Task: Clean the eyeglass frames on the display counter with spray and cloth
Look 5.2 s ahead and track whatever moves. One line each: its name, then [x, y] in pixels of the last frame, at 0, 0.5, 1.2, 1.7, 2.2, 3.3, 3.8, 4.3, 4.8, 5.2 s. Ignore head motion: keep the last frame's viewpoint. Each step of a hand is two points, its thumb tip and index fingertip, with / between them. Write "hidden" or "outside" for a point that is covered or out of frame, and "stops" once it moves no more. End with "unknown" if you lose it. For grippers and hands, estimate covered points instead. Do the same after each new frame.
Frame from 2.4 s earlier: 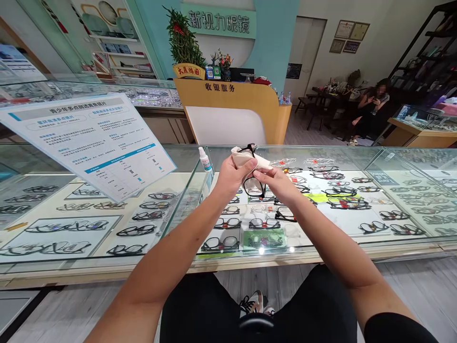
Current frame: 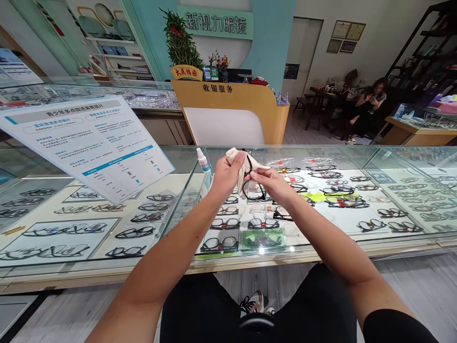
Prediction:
black-framed eyeglasses: [252, 176] [263, 158] [267, 155] [268, 165] [270, 175] [259, 82] [259, 88] [259, 90] [262, 93] [262, 86]
beige cleaning cloth: [241, 165] [237, 162] [239, 178] [224, 191] stops
left hand: [248, 151]/[246, 161] [228, 137]/[229, 149] [245, 150]/[241, 161] [250, 169]/[238, 143] [263, 182]/[255, 154] [252, 109]/[216, 64] [248, 104]/[222, 69] [252, 107]/[226, 68] [253, 108]/[228, 72] [243, 100]/[226, 70]
right hand: [250, 173]/[246, 181] [267, 156]/[264, 163] [272, 152]/[266, 159] [270, 162]/[270, 172] [271, 172]/[274, 181] [276, 104]/[297, 60] [278, 107]/[290, 76] [278, 109]/[283, 86] [281, 113]/[288, 87] [281, 107]/[291, 79]

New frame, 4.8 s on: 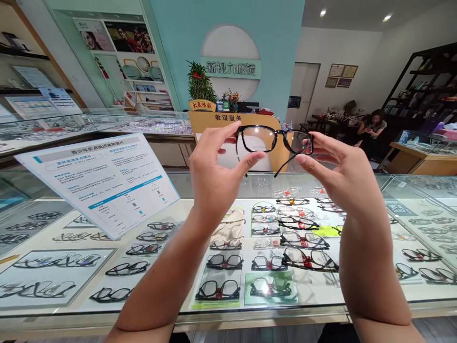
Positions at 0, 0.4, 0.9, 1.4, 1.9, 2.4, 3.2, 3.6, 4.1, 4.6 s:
black-framed eyeglasses: [276, 140] [276, 134] [275, 134] [275, 137] [272, 138] [272, 130] [264, 135] [262, 136] [263, 137] [266, 136]
left hand: [267, 157]/[244, 124] [258, 148]/[241, 119] [263, 151]/[238, 118] [268, 154]/[239, 126] [270, 157]/[237, 121] [265, 151]/[236, 113] [263, 153]/[228, 112] [264, 152]/[220, 112] [264, 153]/[221, 115] [258, 164]/[217, 115]
right hand: [295, 159]/[301, 132] [295, 153]/[304, 127] [294, 154]/[305, 124] [296, 153]/[300, 129] [291, 155]/[293, 139] [289, 150]/[303, 118] [286, 153]/[297, 118] [286, 155]/[297, 112] [281, 155]/[294, 119] [319, 133]/[307, 127]

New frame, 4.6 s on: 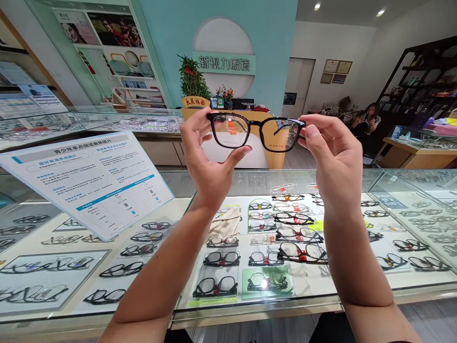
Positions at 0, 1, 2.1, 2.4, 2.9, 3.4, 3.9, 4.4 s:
black-framed eyeglasses: [256, 131] [258, 136] [266, 141] [274, 154] [267, 171] [281, 192] [350, 208] [358, 218]
left hand: [250, 161]/[205, 110] [255, 158]/[213, 113] [262, 160]/[230, 117] [269, 173]/[251, 126] [252, 197]/[253, 135] [244, 200]/[257, 145] [260, 196]/[261, 152] [258, 192]/[257, 150]
right hand: [308, 128]/[297, 122] [308, 128]/[298, 125] [305, 130]/[298, 128] [279, 155]/[279, 155] [268, 178]/[269, 178] [279, 192]/[274, 194] [343, 203]/[343, 203] [362, 204]/[371, 211]

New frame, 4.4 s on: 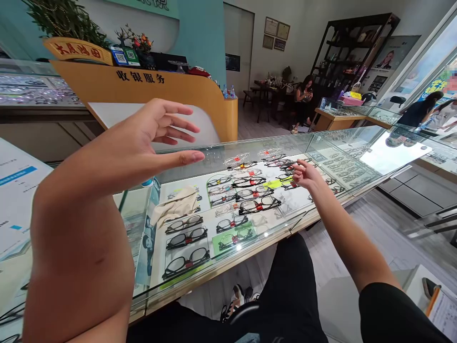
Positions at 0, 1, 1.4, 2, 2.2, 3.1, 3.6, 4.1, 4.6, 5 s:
black-framed eyeglasses: [291, 169] [281, 170] stops
brown round-framed eyeglasses: hidden hidden hidden hidden [278, 160] [222, 144] [204, 169] [203, 175] stops
left hand: [199, 157]/[191, 115] [190, 164]/[182, 170] [190, 167]/[184, 172] [186, 166]/[183, 171] [186, 171]/[181, 172] [203, 159]/[199, 162] [201, 172]/[201, 167] [206, 174]/[204, 173] [186, 171]/[190, 170] [173, 168]/[176, 161]
right hand: [296, 160]/[301, 164] [287, 160]/[290, 163] [279, 163]/[281, 158] [275, 162]/[277, 161] [272, 160]/[276, 158] [221, 144]/[226, 150] [203, 170]/[208, 175] [201, 176]/[207, 179] [203, 175]/[208, 181] [205, 174]/[210, 179]

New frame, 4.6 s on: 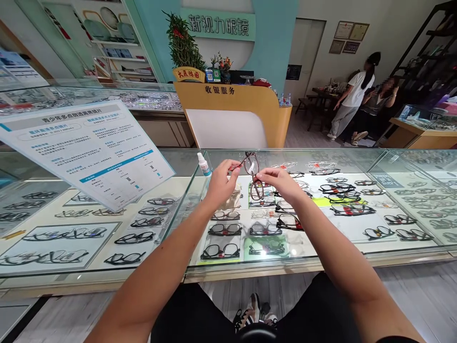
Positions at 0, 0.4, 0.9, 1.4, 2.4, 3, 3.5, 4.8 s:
small spray bottle: [204, 165] [204, 165] [204, 165] [204, 165] [203, 165] [217, 166] [224, 175] [222, 168]
brown round-framed eyeglasses: [253, 175] [255, 176] [261, 168] [268, 160] [271, 161] [266, 164] [256, 170] [258, 168]
left hand: [239, 168]/[242, 168] [230, 164]/[232, 158] [254, 180]/[256, 176] [255, 180]/[255, 180] [212, 167]/[206, 161] [215, 148]/[222, 168] [226, 152]/[232, 176] [228, 160]/[228, 169]
right hand: [253, 177]/[255, 182] [256, 175]/[258, 181] [264, 165]/[266, 171] [272, 159]/[268, 164] [275, 160]/[271, 162] [268, 164]/[271, 169] [257, 171]/[262, 175] [260, 168]/[263, 172]

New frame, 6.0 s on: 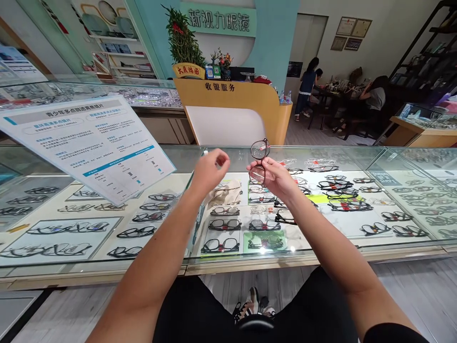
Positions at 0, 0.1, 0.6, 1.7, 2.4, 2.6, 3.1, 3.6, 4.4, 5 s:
beige cleaning cloth: [226, 193] [226, 193] [226, 194] [227, 178] [231, 177] [236, 178] [230, 171] [232, 172] [239, 164] [245, 162]
brown round-framed eyeglasses: [258, 162] [259, 162] [259, 162] [257, 163] [258, 162] [257, 163] [259, 161] [246, 172] [250, 173] [248, 175]
left hand: [227, 164]/[226, 163] [234, 178]/[232, 178] [231, 186]/[229, 188] [223, 152]/[223, 160] [225, 149]/[224, 157] [229, 150]/[226, 159] [213, 146]/[214, 155] [226, 148]/[221, 160] [244, 159]/[242, 166] [253, 167]/[244, 171]
right hand: [260, 160]/[264, 166] [260, 161]/[264, 166] [261, 161]/[264, 166] [258, 163]/[262, 168] [260, 160]/[260, 164] [259, 161]/[260, 165] [260, 159]/[262, 164] [250, 170]/[252, 177] [248, 171]/[250, 176] [248, 173]/[245, 177]

